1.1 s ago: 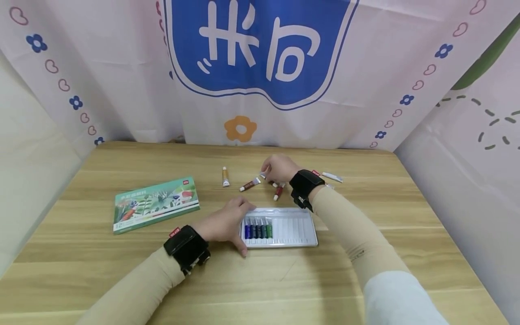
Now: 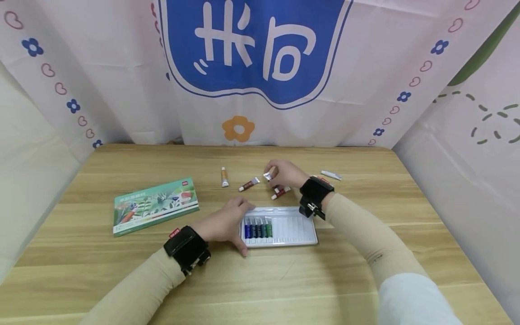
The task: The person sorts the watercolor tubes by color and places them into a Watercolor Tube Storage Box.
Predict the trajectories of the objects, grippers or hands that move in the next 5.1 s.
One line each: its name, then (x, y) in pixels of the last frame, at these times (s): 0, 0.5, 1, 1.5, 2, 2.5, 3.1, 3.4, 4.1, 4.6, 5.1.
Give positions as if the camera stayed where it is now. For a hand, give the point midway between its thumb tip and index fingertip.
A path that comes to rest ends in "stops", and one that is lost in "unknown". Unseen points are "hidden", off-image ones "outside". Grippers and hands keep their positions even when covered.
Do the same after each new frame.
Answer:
dark brown paint tube: (271, 178) (282, 209) (277, 227) stops
right hand: (260, 180) (270, 204) (267, 219) (267, 222) (266, 229) (266, 232) (266, 230) (267, 228) (258, 195) (241, 185) (242, 187)

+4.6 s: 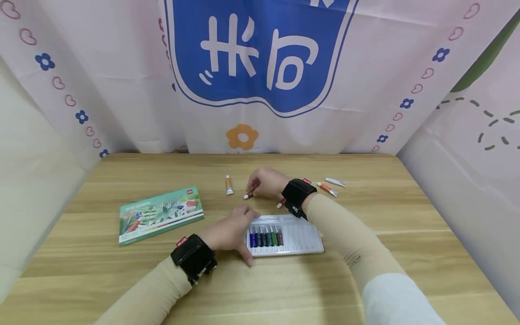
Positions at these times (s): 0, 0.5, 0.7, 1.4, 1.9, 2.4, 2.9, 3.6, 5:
reddish-brown paint tube: (253, 192) (253, 193) (254, 194) (265, 196) (284, 215) (292, 224) (288, 234) stops
right hand: (245, 192) (247, 194) (248, 195) (259, 199) (281, 214) (287, 218) (280, 226) (275, 231) (279, 236)

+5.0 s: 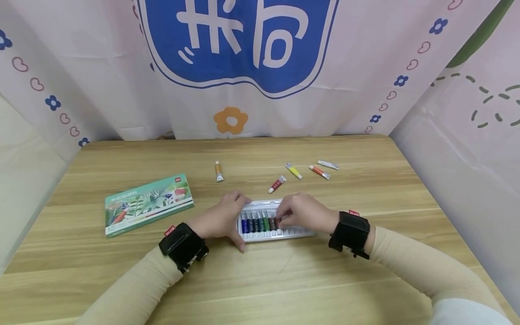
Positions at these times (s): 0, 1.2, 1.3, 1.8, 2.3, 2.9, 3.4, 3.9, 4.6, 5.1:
ochre paint tube: (219, 171) (219, 171) (219, 171) (217, 175) (219, 173) (257, 169) (280, 186) (285, 221) stops
right hand: (271, 224) (253, 185) (246, 178) (207, 174) (210, 179) (247, 175) (268, 191) (274, 213) (271, 215) (275, 220)

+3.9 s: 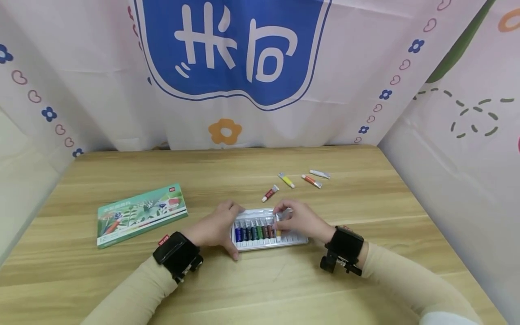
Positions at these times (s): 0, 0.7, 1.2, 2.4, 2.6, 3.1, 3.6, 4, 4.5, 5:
right hand: (266, 220) (263, 223) (267, 228) (267, 229) (268, 226) (269, 215) (286, 186) (301, 180) (302, 182) (298, 189)

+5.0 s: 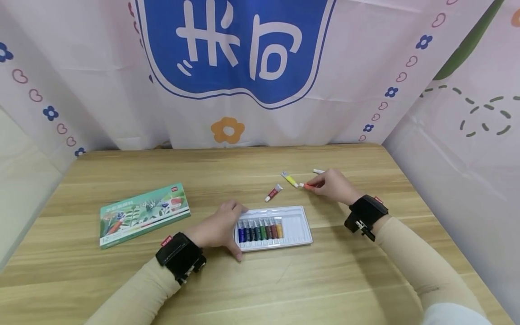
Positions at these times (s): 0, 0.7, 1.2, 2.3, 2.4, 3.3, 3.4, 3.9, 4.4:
orange paint tube: (310, 188) (294, 223) (287, 228) stops
right hand: (302, 188) (288, 217) (278, 221) (279, 231) (278, 231) (279, 233) (279, 230) (271, 204) (264, 190)

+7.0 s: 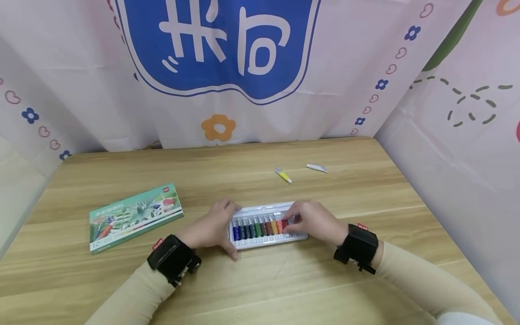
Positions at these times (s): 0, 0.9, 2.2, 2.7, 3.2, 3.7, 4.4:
yellow paint tube: (283, 175) (283, 175) (283, 175) (285, 174) (288, 189) (294, 220) (291, 223)
right hand: (275, 225) (276, 225) (271, 174) (271, 171) (275, 184) (283, 211) (280, 217)

